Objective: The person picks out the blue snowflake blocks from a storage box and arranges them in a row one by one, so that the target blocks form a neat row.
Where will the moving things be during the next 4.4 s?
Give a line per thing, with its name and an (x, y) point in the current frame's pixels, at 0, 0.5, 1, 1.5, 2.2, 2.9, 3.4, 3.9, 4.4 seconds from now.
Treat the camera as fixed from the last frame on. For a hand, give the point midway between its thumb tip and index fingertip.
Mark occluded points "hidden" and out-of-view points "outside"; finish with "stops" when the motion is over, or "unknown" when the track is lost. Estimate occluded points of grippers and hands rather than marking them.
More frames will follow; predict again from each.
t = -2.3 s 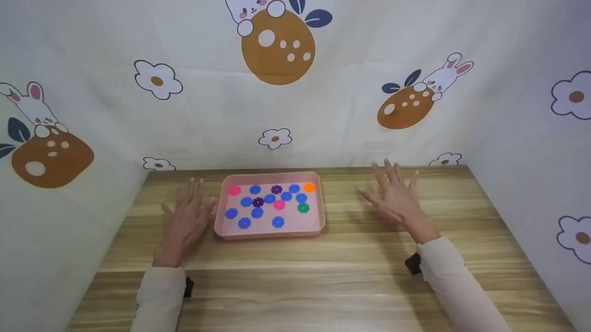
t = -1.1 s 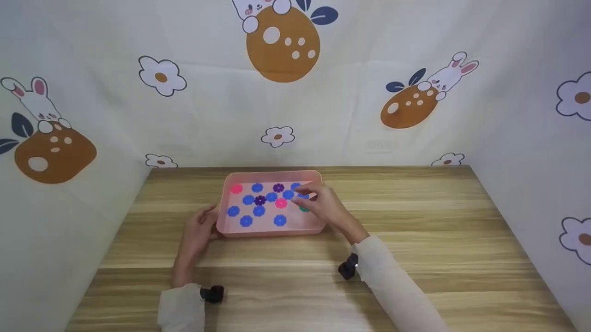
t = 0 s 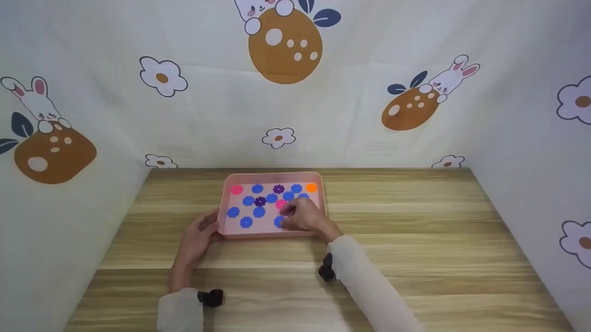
blue snowflake block: (279, 221) (279, 221) (278, 220) (279, 220) (280, 217) (307, 194) (333, 191) (339, 200) (340, 201)
right hand: (276, 222) (276, 224) (275, 224) (274, 225) (277, 221) (304, 200) (329, 197) (337, 205) (326, 191)

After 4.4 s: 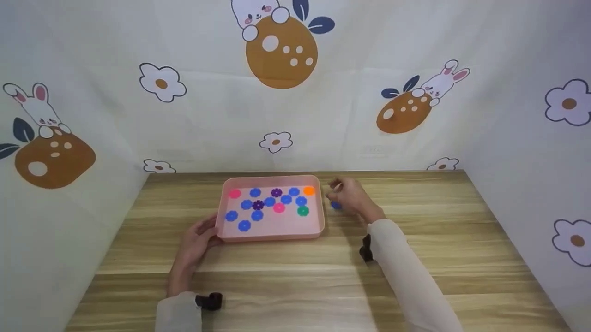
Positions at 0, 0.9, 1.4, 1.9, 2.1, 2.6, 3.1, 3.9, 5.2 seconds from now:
blue snowflake block: (301, 201) (301, 201) (299, 201) (299, 203) (300, 203) (307, 187) (333, 187) (347, 202) hidden
right hand: (324, 194) (298, 201) (296, 203) (296, 206) (294, 204) (305, 191) (329, 190) (344, 206) (296, 197)

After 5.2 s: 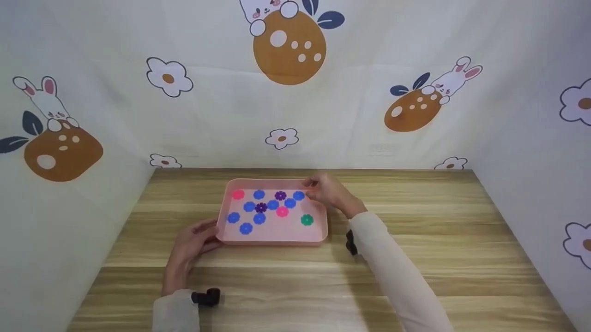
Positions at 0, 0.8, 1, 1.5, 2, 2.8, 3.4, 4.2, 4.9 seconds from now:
blue snowflake block: (298, 196) (297, 195) (296, 194) (297, 195) (304, 186) (357, 184) (367, 200) stops
right hand: (301, 194) (293, 195) (292, 195) (292, 200) (301, 190) (353, 187) (363, 202) (345, 189) (299, 190)

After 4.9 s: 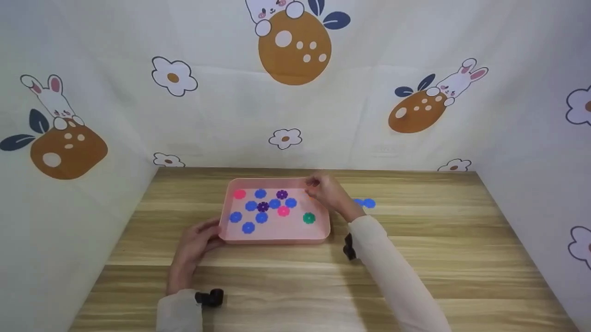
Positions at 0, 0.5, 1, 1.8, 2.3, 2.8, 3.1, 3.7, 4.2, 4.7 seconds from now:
blue snowflake block: (291, 202) (291, 202) (291, 202) (292, 202) (319, 184) (363, 187) (375, 195) (380, 201) stops
right hand: (302, 190) (289, 195) (286, 202) (286, 203) (316, 187) (359, 190) (372, 197) (377, 203) (372, 189) (328, 166)

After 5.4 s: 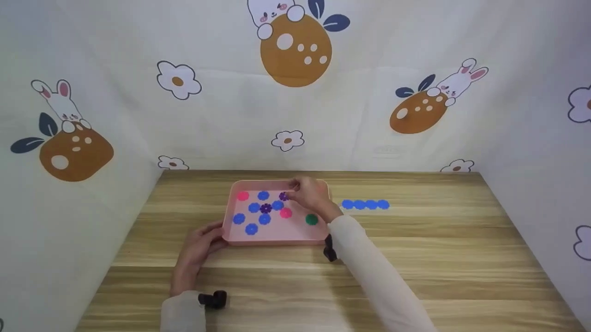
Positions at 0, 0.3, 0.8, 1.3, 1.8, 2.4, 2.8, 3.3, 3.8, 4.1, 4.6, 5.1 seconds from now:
blue snowflake block: (278, 205) (278, 205) (277, 205) (277, 205) (277, 206) (285, 195) (309, 187) (355, 182) (389, 190) (396, 198) (395, 203) (395, 205)
right hand: (282, 192) (275, 198) (273, 203) (272, 205) (271, 206) (282, 197) (305, 190) (350, 184) (385, 192) (391, 201) (392, 206) (380, 187)

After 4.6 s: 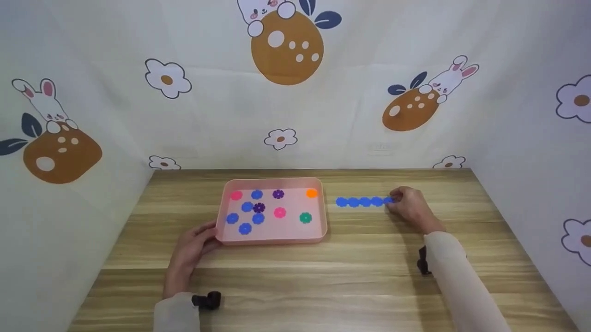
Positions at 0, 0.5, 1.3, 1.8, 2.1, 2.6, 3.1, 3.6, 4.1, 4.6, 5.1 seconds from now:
blue snowflake block: (258, 219) (258, 219) (258, 219) (258, 219) (258, 219) (257, 219) (257, 218) (258, 219) (257, 217) (275, 205) (306, 193)
right hand: (385, 203) (373, 184) (291, 182) (261, 205) (258, 215) (254, 218) (252, 218) (252, 221) (252, 219) (270, 208) (302, 197)

